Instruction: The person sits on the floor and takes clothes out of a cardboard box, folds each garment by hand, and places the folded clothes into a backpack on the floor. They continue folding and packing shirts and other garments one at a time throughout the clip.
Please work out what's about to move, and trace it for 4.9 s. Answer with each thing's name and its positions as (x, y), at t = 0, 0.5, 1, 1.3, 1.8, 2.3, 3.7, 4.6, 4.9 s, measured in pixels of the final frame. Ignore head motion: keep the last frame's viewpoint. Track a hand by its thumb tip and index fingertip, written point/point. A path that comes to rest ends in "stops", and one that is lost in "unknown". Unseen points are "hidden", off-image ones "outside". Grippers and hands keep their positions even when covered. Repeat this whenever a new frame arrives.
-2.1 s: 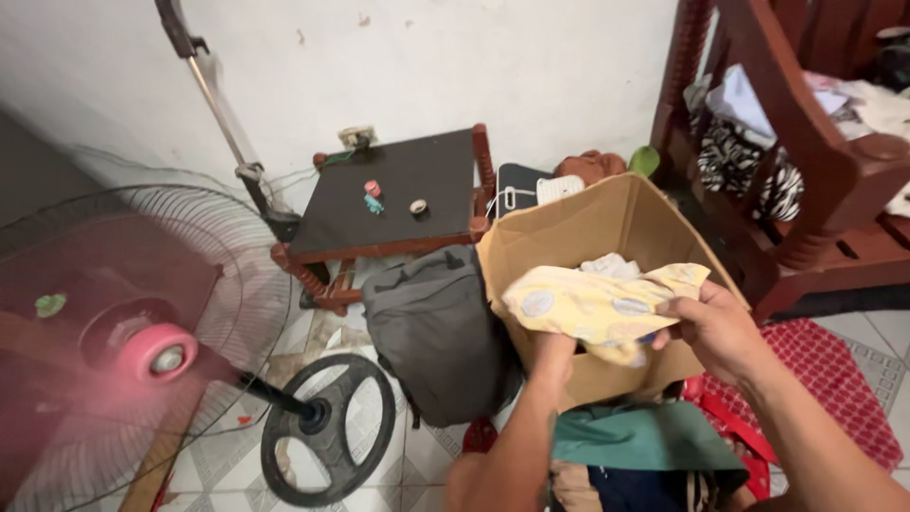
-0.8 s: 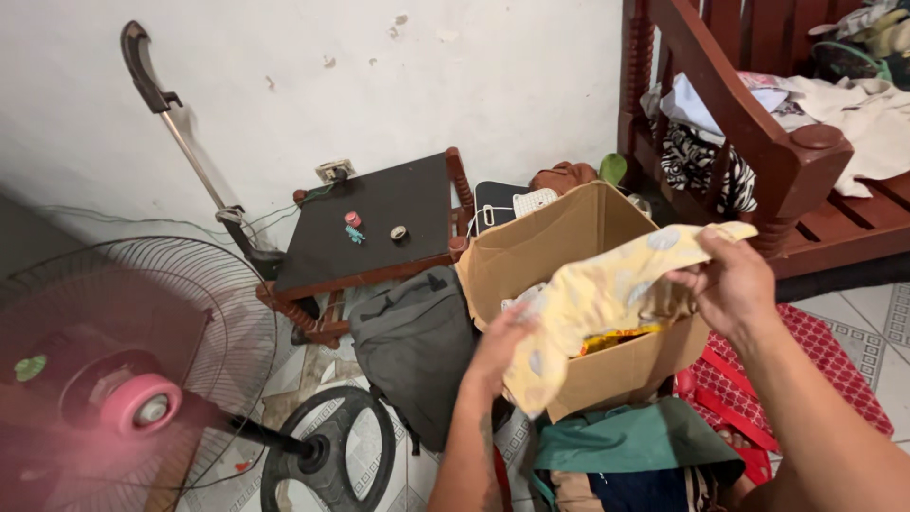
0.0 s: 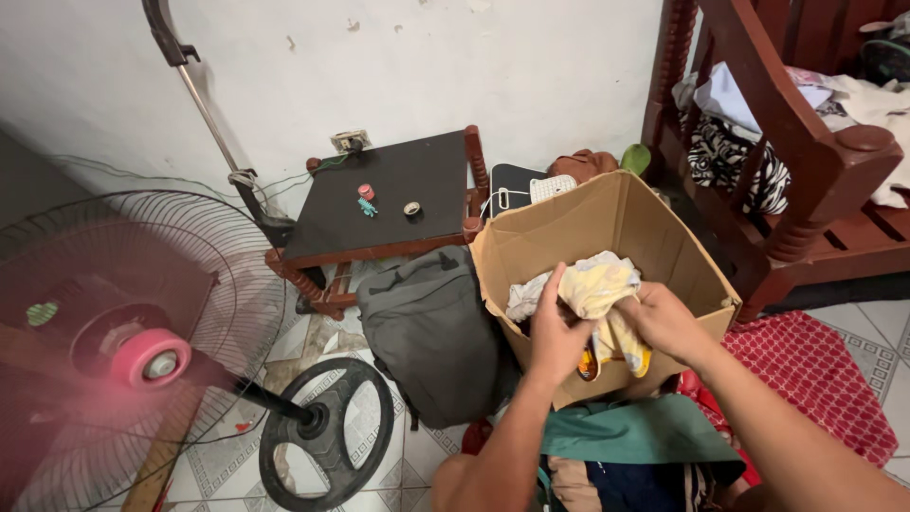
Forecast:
yellow printed shirt: (603, 296) (611, 304) (600, 296) (605, 301) (618, 307) (621, 300) (616, 313) (597, 324) (603, 319)
left hand: (599, 311)/(562, 260) (542, 290)/(529, 266) (587, 321)/(596, 304) (590, 322)/(596, 322) (600, 319)/(609, 316) (602, 313)/(603, 316) (594, 344)/(582, 308) (577, 314)/(576, 286) (565, 317)/(562, 300)
right hand: (614, 296)/(605, 309) (652, 270)/(641, 246) (611, 292)/(600, 252) (600, 320)/(596, 254) (627, 311)/(611, 261) (631, 295)/(620, 247) (638, 282)/(619, 271) (613, 320)/(625, 309) (621, 291)/(600, 278)

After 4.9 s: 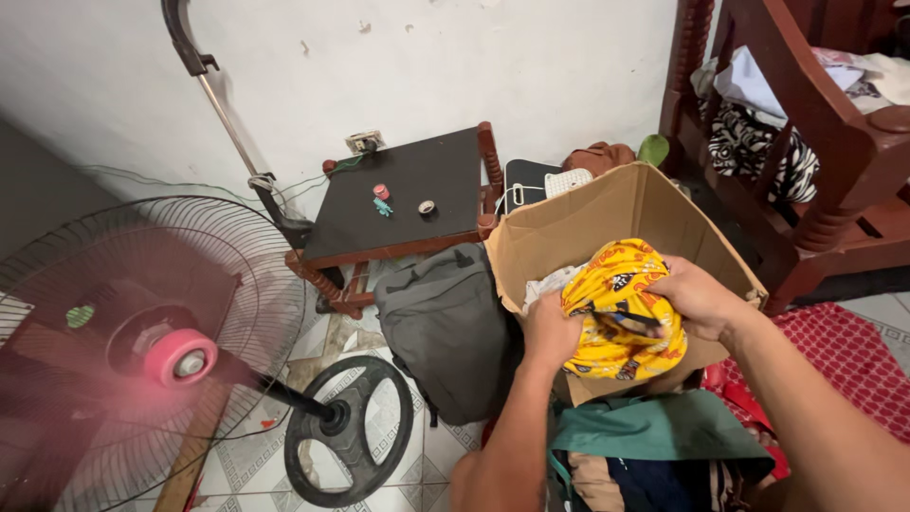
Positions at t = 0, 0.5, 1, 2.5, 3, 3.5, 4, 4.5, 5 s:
yellow printed shirt: (623, 313) (598, 319) (601, 300) (632, 276) (649, 299) (591, 315) (614, 287) (608, 307) (589, 291)
left hand: (583, 312)/(580, 295) (583, 292)/(587, 270) (557, 294)/(554, 280) (544, 276)/(551, 256) (576, 315)/(568, 302) (575, 303)/(575, 274) (510, 279)/(516, 266) (546, 285)/(547, 263) (570, 295)/(561, 267)
right hand: (641, 284)/(619, 272) (617, 316)/(624, 292) (692, 248)/(672, 236) (692, 260)/(728, 182) (729, 210)/(733, 190) (614, 345)/(609, 322) (726, 232)/(714, 219) (684, 260)/(675, 232) (622, 282)/(605, 259)

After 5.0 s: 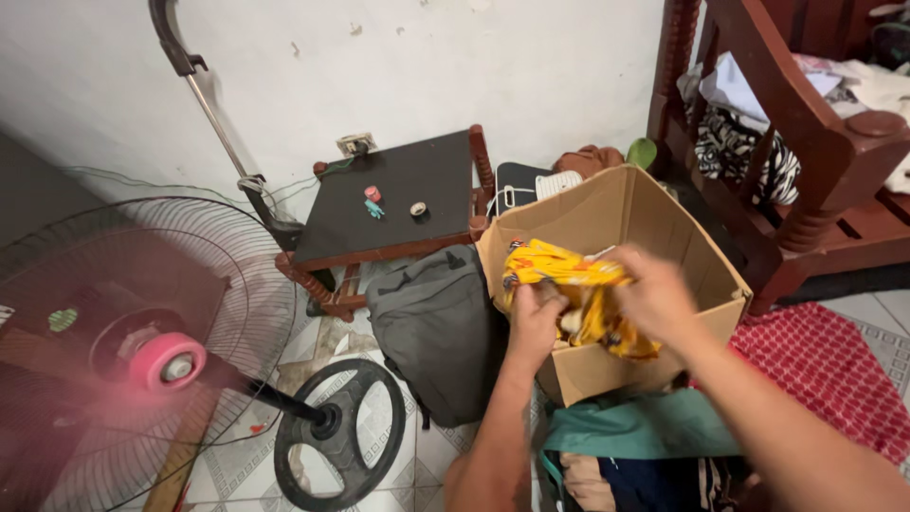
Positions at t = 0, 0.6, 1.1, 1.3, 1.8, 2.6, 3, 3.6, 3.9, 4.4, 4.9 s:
yellow printed shirt: (580, 292) (640, 297) (630, 275) (641, 271) (652, 265) (643, 280) (627, 287) (650, 228) (662, 219) (641, 305) (630, 344)
left hand: (561, 295)/(552, 267) (528, 309)/(521, 308) (493, 284)/(485, 288) (480, 289)/(476, 289) (482, 307)/(496, 283) (472, 239)/(469, 246) (418, 285)/(421, 267) (373, 179)/(393, 165) (364, 207)/(394, 202) (403, 305)/(422, 308) (481, 316)/(530, 315)
right hand: (612, 282)/(596, 260) (721, 264)/(729, 229) (798, 244)/(799, 215) (820, 220)/(813, 201) (849, 186)/(848, 187) outside (880, 178)/(873, 172) outside/(907, 16) outside (878, 253)/(865, 243) (746, 292)/(695, 320)

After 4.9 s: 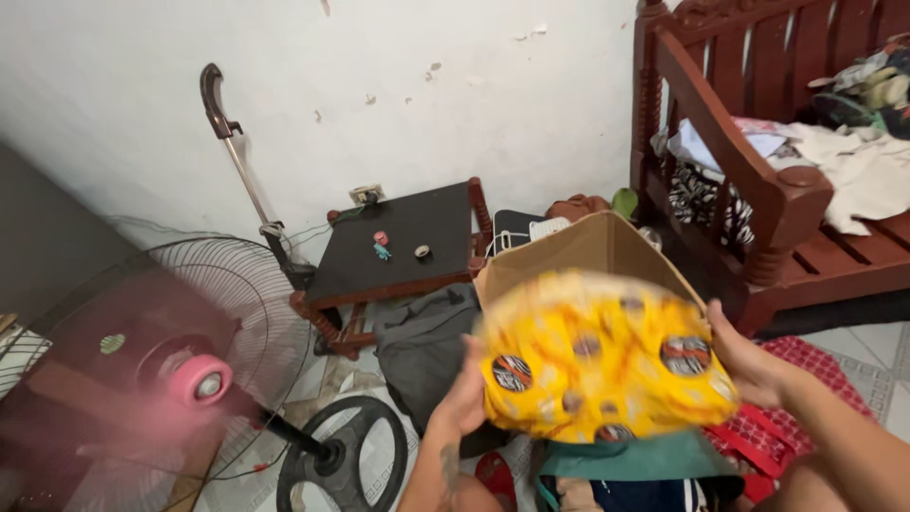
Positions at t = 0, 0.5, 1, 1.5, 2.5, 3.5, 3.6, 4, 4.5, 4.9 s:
yellow printed shirt: (604, 358) (598, 274) (637, 276) (664, 309) (706, 357) (616, 306) (614, 311) (623, 300) (646, 393) (626, 336)
left hand: (473, 335)/(516, 336) (411, 253)/(433, 243) (396, 258)/(416, 256) (551, 349)/(558, 349) (600, 370)/(603, 372) (392, 253)/(405, 246) (384, 252)/(395, 245) (374, 253)/(380, 250) (393, 437)/(378, 417) (447, 348)/(523, 350)
right hand: (700, 310)/(662, 339) (759, 160)/(739, 194) (762, 153)/(736, 182) (722, 209)/(705, 232) (792, 256)/(763, 224) (773, 191)/(764, 179) (787, 204)/(772, 191) (824, 152)/(811, 143) (793, 224)/(776, 215) (742, 288)/(723, 281)

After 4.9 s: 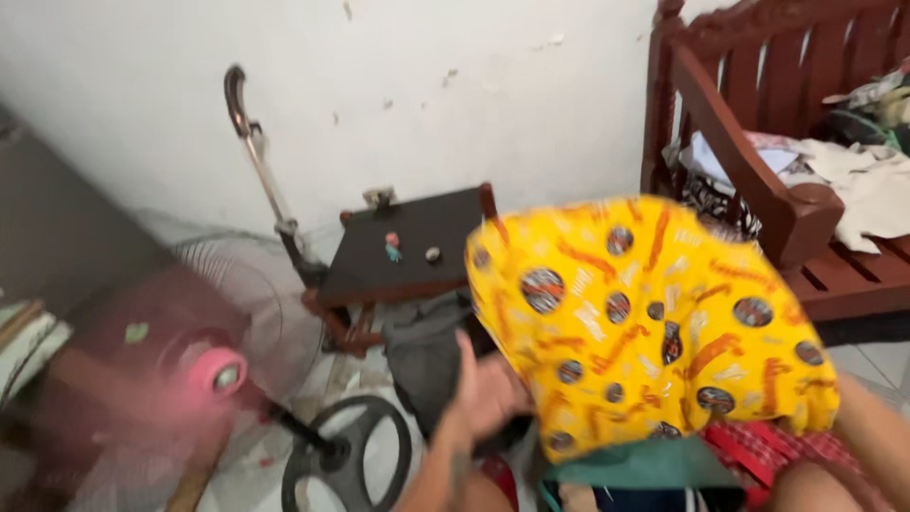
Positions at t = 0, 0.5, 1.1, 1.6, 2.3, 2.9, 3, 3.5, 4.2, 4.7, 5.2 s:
yellow printed shirt: (640, 324) (689, 296) (677, 291) (658, 302) (658, 365) (655, 319) (657, 317) (677, 343) (643, 405) (641, 411) (621, 347)
left hand: (461, 326)/(535, 332) (450, 283)/(488, 272) (534, 295)/(535, 291) (461, 263)/(466, 259) (478, 305)/(483, 315) (462, 295)/(459, 276) (468, 298)/(462, 277) (478, 329)/(468, 316) (637, 352)/(613, 329) (571, 340)/(577, 313) (558, 322)/(557, 305)
right hand: (760, 283)/(741, 276) (783, 289)/(763, 280) (791, 293)/(771, 284) (856, 202)/(824, 201) (809, 195)/(793, 212) (840, 211)/(824, 189) (848, 215)/(820, 206) (881, 260)/(881, 245) (629, 335)/(614, 345) (680, 337)/(686, 325) (691, 302)/(692, 292)

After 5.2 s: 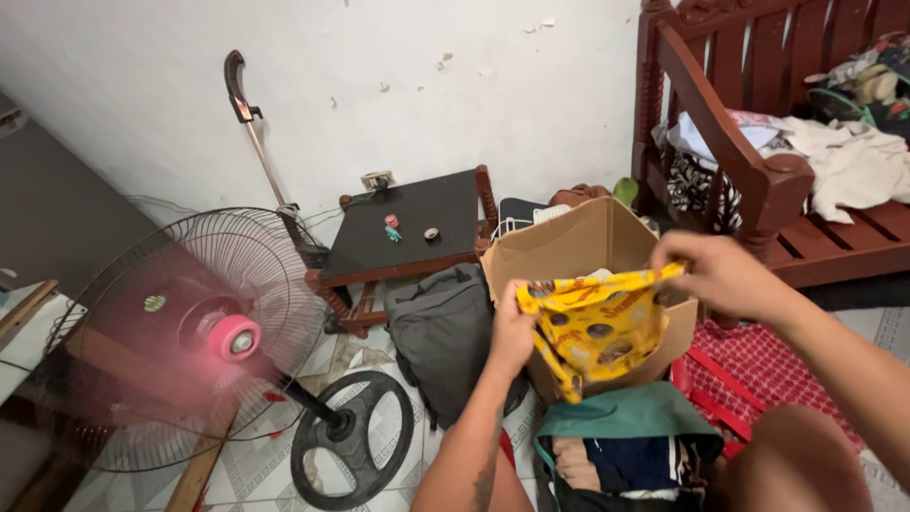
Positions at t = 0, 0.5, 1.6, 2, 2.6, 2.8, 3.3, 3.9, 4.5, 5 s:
yellow printed shirt: (597, 327) (601, 368) (568, 318) (591, 334) (595, 316) (587, 312) (585, 315) (588, 319) (617, 349) (587, 327)
left hand: (540, 308)/(538, 291) (525, 314)/(532, 287) (513, 280)/(512, 270) (552, 288)/(555, 275) (561, 309)/(563, 293) (547, 293)/(550, 283) (565, 321)/(545, 270) (549, 319)/(538, 304) (575, 345)/(570, 320) (580, 342)/(582, 299)
right hand: (658, 281)/(659, 271) (639, 305)/(626, 286) (606, 250)/(606, 236) (625, 274)/(620, 256) (628, 285)/(616, 273) (627, 299)/(619, 272) (623, 301)/(614, 275) (627, 299)/(620, 284) (616, 291)/(615, 284) (612, 289)/(613, 268)

